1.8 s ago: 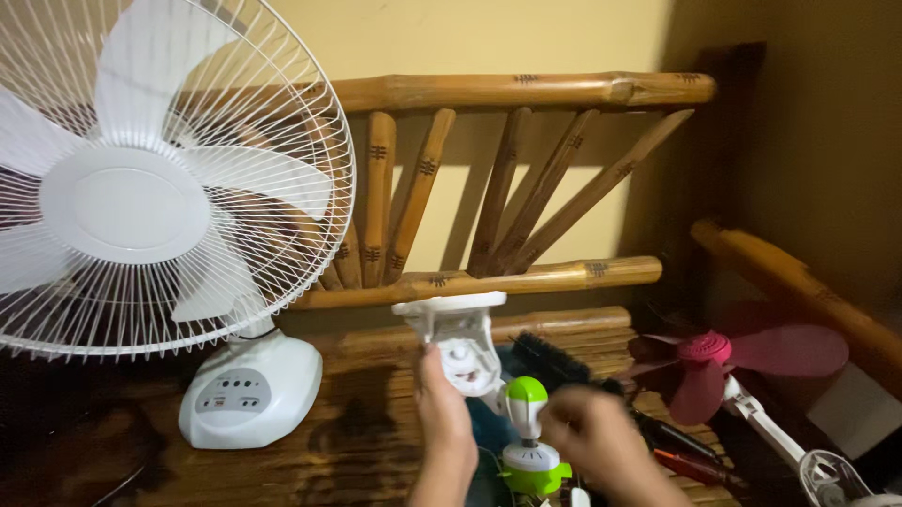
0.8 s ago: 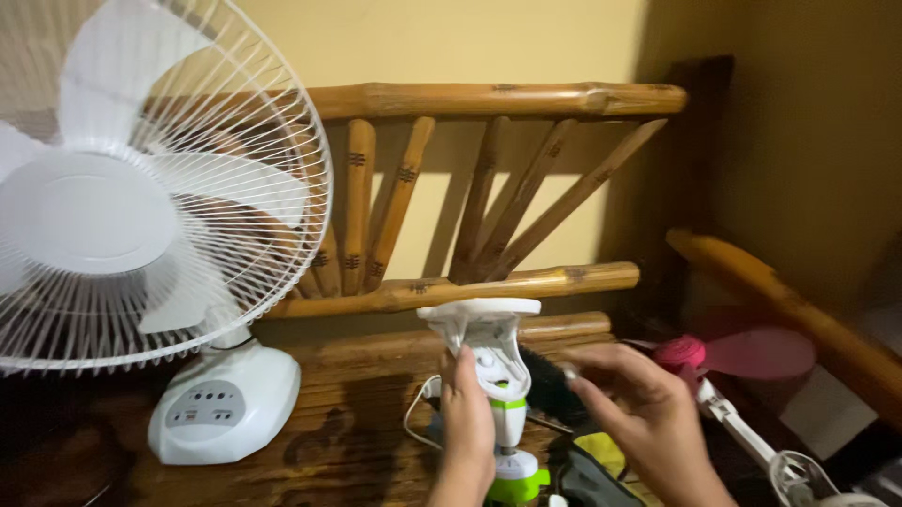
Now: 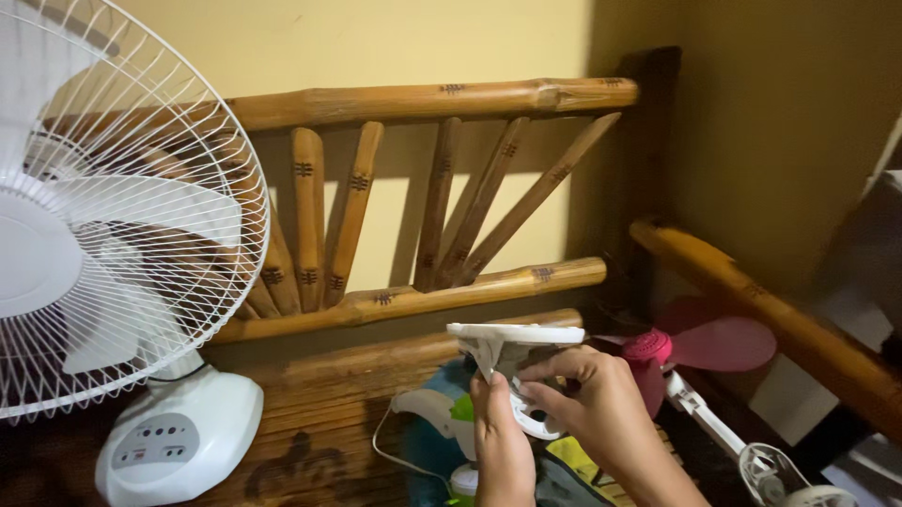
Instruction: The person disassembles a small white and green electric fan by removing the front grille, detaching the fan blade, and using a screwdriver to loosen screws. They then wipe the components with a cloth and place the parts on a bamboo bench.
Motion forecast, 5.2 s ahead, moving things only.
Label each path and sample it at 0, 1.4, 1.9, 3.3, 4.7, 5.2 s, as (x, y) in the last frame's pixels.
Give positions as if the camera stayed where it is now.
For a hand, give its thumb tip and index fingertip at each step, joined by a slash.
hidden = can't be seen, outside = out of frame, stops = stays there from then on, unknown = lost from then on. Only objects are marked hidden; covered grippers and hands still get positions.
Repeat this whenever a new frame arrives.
white plastic fan clip base: (519, 366) (504, 361) (497, 360) (515, 363) (508, 358) (507, 358)
left hand: (492, 376)/(506, 361) (473, 369)/(491, 349) (468, 375)/(486, 355) (482, 378)/(491, 353) (472, 372)/(479, 347) (473, 371)/(482, 347)
right hand: (523, 389)/(525, 373) (532, 383)/(542, 357) (499, 421)/(512, 365) (504, 385)/(505, 374) (512, 382)/(515, 361) (509, 382)/(517, 359)

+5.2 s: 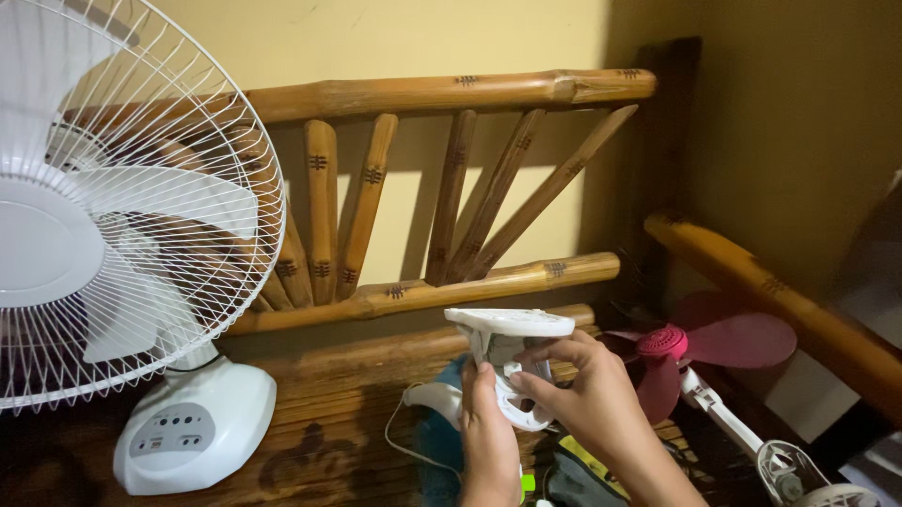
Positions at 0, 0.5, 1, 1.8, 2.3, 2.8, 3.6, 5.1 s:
white plastic fan clip base: (514, 356) (513, 355) (511, 358) (509, 358) (497, 361) (508, 362) (509, 362) (497, 362)
right hand: (517, 381)/(525, 358) (514, 376)/(525, 370) (512, 380)/(524, 363) (513, 380)/(520, 359) (533, 383)/(536, 351) (516, 401)/(511, 374) (516, 384)/(521, 360) (522, 385)/(526, 363)

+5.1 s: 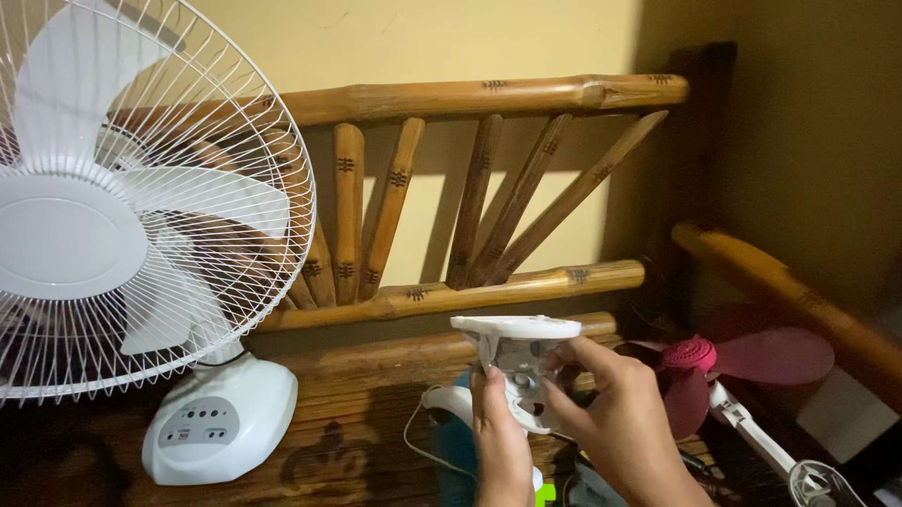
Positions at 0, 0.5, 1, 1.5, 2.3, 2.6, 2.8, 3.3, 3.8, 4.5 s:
left hand: (490, 373)/(507, 355) (501, 377)/(510, 351) (502, 377)/(517, 358) (497, 375)/(519, 372) (494, 373)/(505, 347) (493, 375)/(505, 348) (493, 375)/(506, 352) (494, 375)/(504, 348) (487, 372)/(503, 350) (484, 372)/(503, 358)
right hand: (545, 388)/(550, 366) (530, 396)/(529, 368) (542, 392)/(539, 372) (540, 396)/(532, 369) (526, 380)/(537, 373) (526, 379)/(534, 366) (528, 381)/(536, 369) (519, 382)/(538, 363) (548, 360)/(536, 364) (571, 348)/(544, 356)

